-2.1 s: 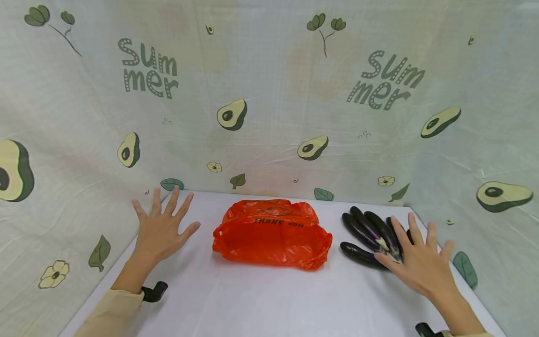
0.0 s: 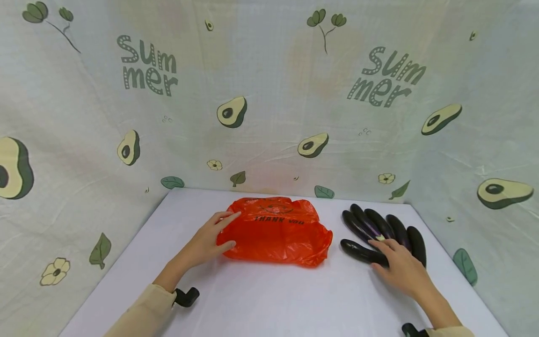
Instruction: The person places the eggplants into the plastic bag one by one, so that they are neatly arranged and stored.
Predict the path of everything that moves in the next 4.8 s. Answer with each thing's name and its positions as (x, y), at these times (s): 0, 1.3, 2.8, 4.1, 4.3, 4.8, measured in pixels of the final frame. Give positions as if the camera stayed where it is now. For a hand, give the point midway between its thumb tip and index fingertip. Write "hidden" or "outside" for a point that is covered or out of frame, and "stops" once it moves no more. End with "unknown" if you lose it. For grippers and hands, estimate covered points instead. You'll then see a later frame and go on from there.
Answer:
dark purple eggplant: (364, 254) (365, 252) (357, 241) (321, 238) (319, 237) (314, 234)
left hand: (238, 231) (237, 230) (242, 225) (244, 223) stops
right hand: (376, 256) (382, 261) (370, 251) (331, 245) (326, 242) (318, 237)

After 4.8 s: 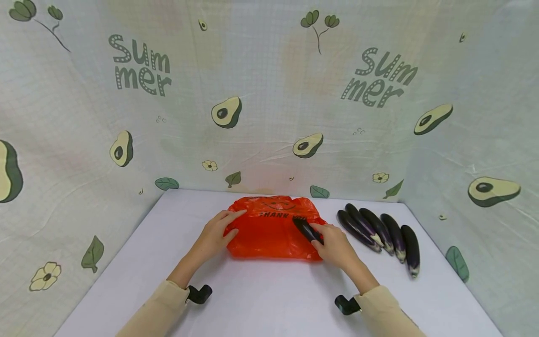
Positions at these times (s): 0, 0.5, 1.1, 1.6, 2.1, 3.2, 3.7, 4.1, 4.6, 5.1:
right hand: (313, 236) (309, 233) (306, 236) (308, 237) (309, 236) (311, 237) (311, 237) (315, 235) (344, 227) (370, 233)

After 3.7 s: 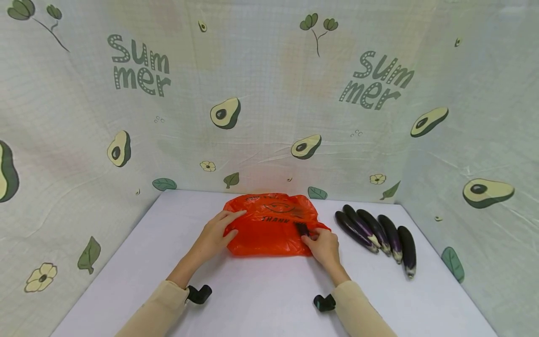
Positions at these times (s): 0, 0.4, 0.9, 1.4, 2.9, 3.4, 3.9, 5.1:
right hand: (309, 238) (314, 236) (342, 228) (367, 234) (366, 242) stops

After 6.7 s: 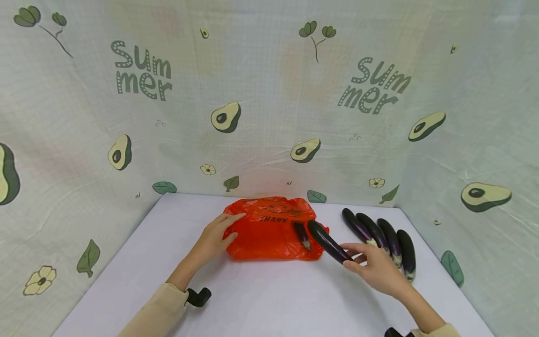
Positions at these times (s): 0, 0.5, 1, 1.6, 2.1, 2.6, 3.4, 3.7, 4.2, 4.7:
dark purple eggplant: (330, 245) (317, 244) (312, 242) (305, 239) (300, 235) (297, 235) stops
right hand: (345, 260) (333, 260) (324, 255) (315, 249) (309, 245) stops

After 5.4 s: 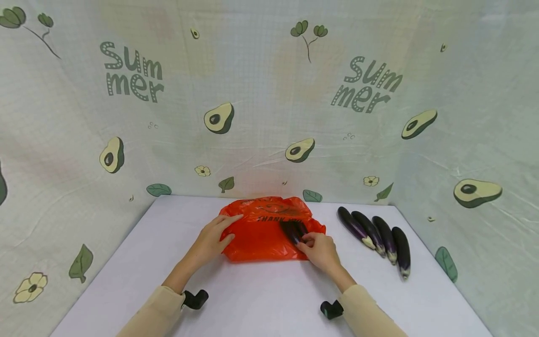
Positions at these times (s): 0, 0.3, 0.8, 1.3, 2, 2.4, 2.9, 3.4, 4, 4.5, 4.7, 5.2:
right hand: (302, 245) (314, 239) (349, 223) (363, 226) (365, 232) (362, 235) (361, 234) (361, 236) (361, 237) (361, 238) (362, 238) (358, 234)

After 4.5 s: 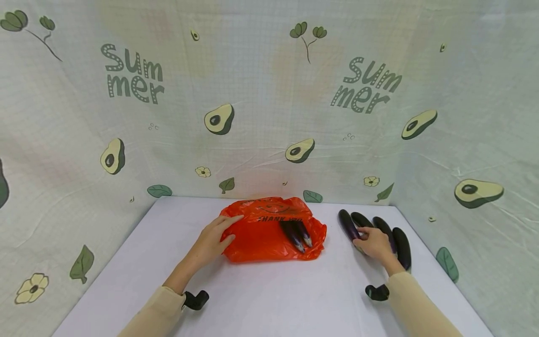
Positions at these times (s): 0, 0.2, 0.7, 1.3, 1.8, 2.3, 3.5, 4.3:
dark purple eggplant: (351, 230) (351, 229) (347, 224) (340, 222) (332, 228) (322, 240) (302, 239) (291, 235)
right hand: (362, 239) (362, 238) (359, 234) (353, 235) (346, 244) (337, 256) (311, 251) (298, 246)

